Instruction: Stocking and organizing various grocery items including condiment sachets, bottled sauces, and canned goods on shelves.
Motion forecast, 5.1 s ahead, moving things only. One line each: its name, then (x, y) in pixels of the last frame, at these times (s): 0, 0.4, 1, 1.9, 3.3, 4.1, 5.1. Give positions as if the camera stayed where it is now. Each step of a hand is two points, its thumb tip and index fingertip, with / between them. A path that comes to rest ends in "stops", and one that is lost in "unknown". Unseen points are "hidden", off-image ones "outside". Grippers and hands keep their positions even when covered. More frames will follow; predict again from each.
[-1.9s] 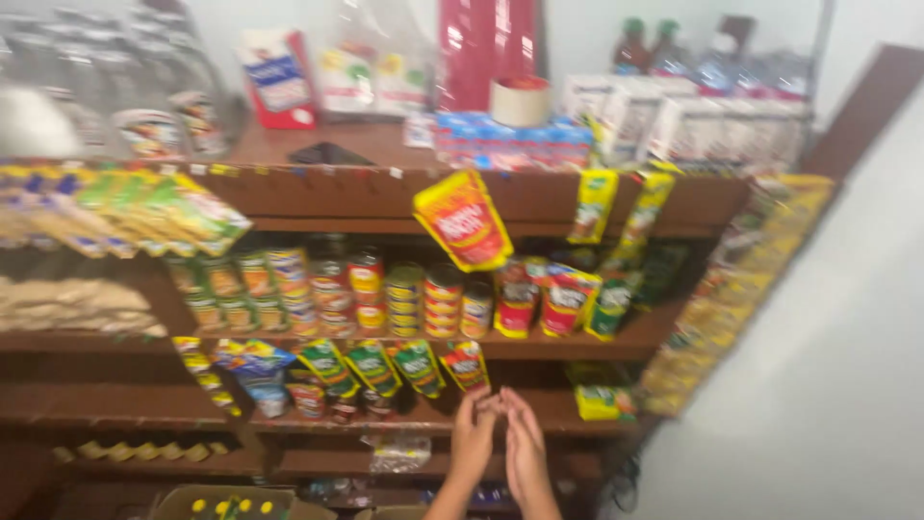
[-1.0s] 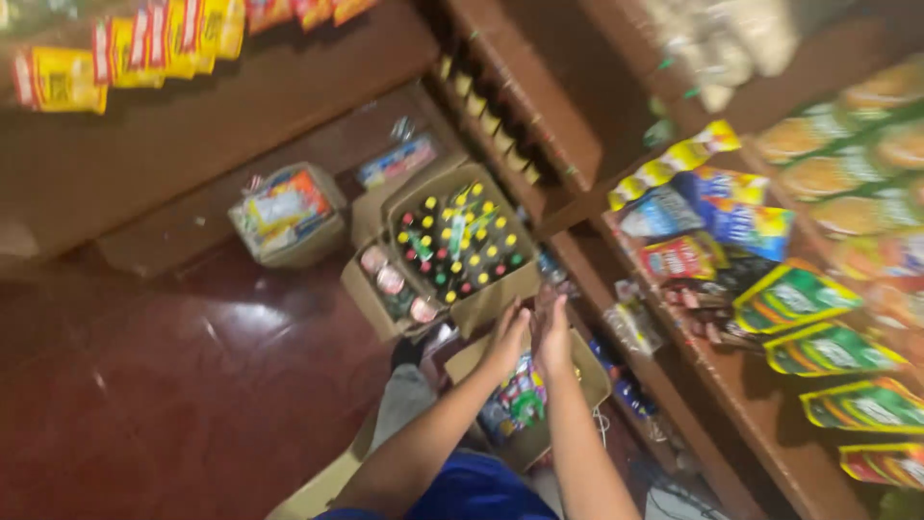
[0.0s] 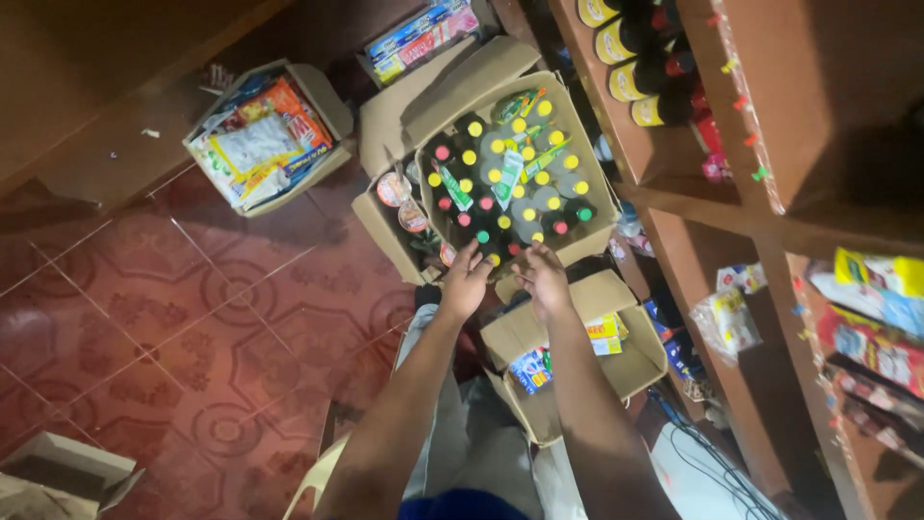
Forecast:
large green Datu Puti pouch: (544, 159) (544, 159) (557, 169) (604, 310) outside outside outside
left hand: (490, 258)/(477, 237) (500, 212)/(492, 192) (489, 210)/(493, 197) (615, 289)/(615, 272) outside outside outside
right hand: (531, 253)/(532, 242) (530, 181)/(544, 166) (558, 172)/(557, 176) (600, 325)/(610, 293) outside outside outside

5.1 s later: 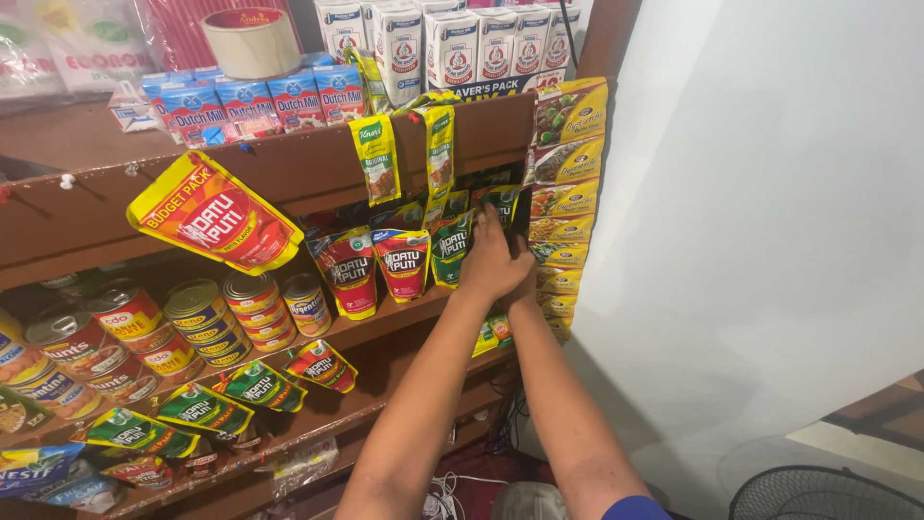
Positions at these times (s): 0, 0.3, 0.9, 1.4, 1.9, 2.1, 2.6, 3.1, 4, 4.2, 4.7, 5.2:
left hand: (527, 252)/(484, 206) (525, 256)/(485, 211) (484, 334)/(478, 312) (340, 441)/(338, 409) outside outside outside outside outside outside outside outside
right hand: (510, 246)/(499, 232) (490, 252)/(490, 233) (497, 331)/(500, 309) (357, 430)/(359, 405) outside outside outside outside outside outside outside outside

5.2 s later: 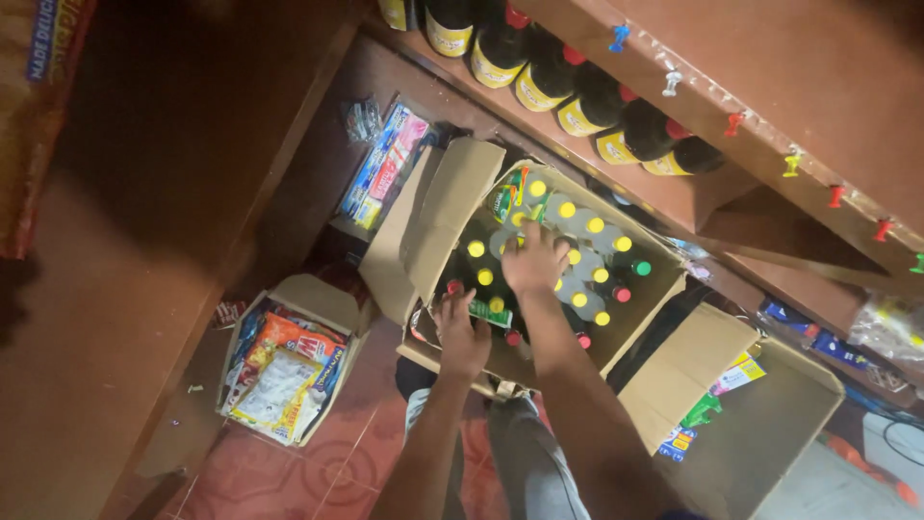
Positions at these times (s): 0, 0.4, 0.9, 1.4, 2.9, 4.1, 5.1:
small green Datu Puti pouch: (537, 212) (541, 214) (548, 337) outside outside hidden hidden
left hand: (480, 320)/(470, 290) (471, 328)/(465, 296) (504, 325)/(512, 303) outside unknown
right hand: (510, 240)/(521, 220) (522, 246)/(535, 215) (554, 351)/(577, 329) outside outside unknown

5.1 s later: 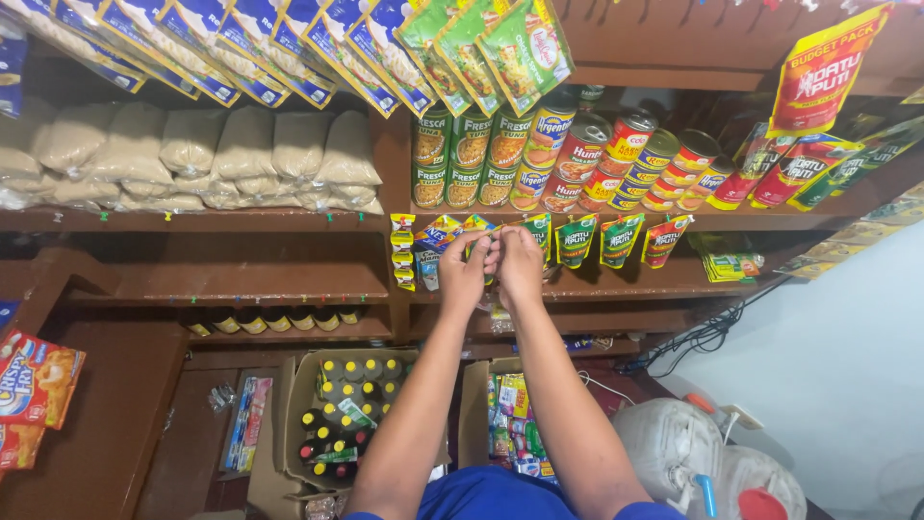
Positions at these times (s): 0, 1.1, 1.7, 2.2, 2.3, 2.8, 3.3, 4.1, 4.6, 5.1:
left hand: (486, 239)/(489, 234) (485, 234)/(485, 227) (484, 233)/(486, 227) (482, 241)/(474, 237) (481, 246)/(473, 242) (478, 249)/(475, 249) (477, 247)/(475, 249) (475, 248)/(471, 247) (483, 278)/(480, 286) (523, 298)/(538, 311)
right hand: (507, 228)/(497, 232) (507, 224)/(497, 229) (506, 226)/(497, 231) (503, 222)/(496, 230) (502, 221)/(500, 229) (499, 220)/(502, 228) (504, 229)/(493, 236) (503, 223)/(492, 231) (523, 272)/(506, 281) (578, 299)/(560, 307)

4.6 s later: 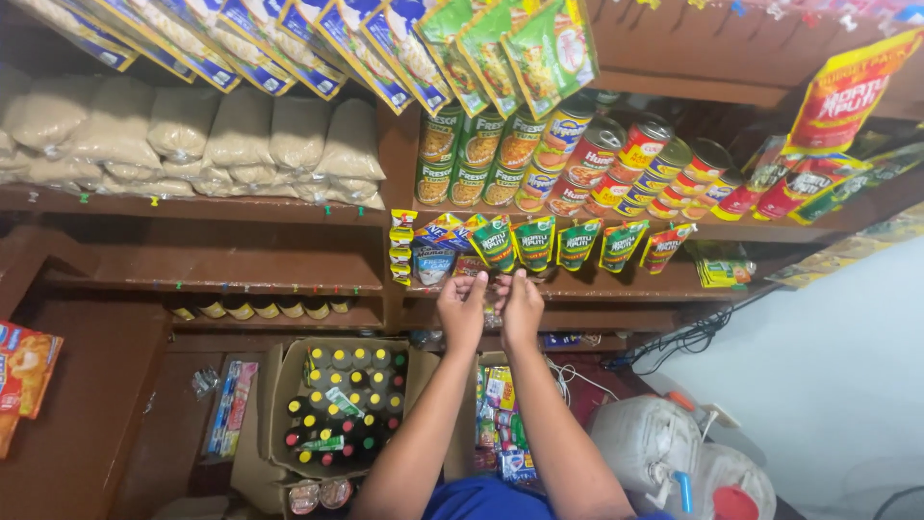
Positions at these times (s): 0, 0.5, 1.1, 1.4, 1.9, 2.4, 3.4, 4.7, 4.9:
left hand: (481, 277)/(477, 284) (520, 299)/(534, 312) (600, 333)/(612, 338) (631, 362)/(625, 347) (508, 409)/(500, 407) (395, 470)/(388, 469) (300, 435)/(298, 431) (263, 410)/(262, 403) (267, 416)/(265, 407)
right hand: (521, 272)/(504, 281) (575, 302)/(557, 309) (650, 344)/(634, 349) (646, 358)/(639, 358) (530, 380)/(521, 385) (405, 437)/(403, 441) (325, 426)/(324, 431) (298, 372)/(304, 369) (302, 372)/(300, 367)

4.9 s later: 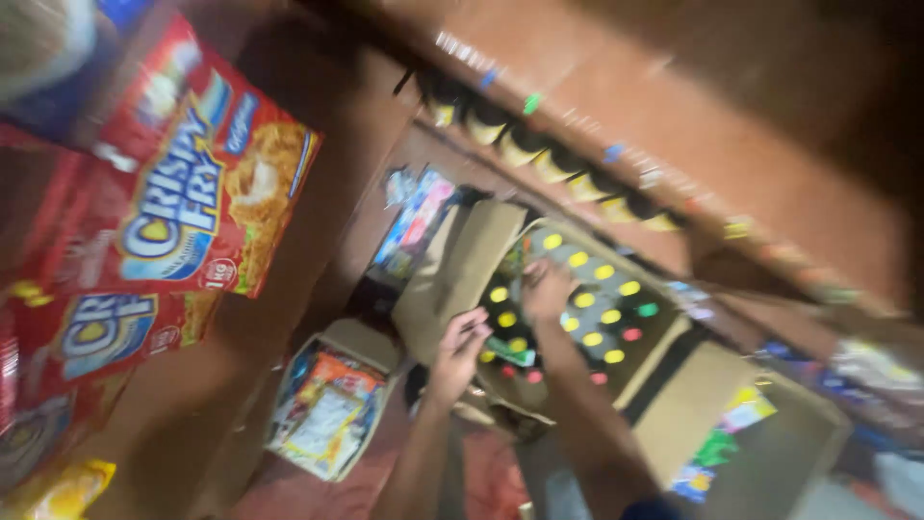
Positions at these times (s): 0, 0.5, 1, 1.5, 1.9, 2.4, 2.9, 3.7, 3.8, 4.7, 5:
bunch of green and orange Datu Puti pouches: (520, 263) (632, 494) outside outside outside outside outside hidden hidden outside outside
left hand: (484, 331)/(480, 311) (631, 500)/(632, 405) outside outside outside outside outside unknown
right hand: (530, 275)/(531, 268) (681, 515)/(700, 490) outside outside outside unknown

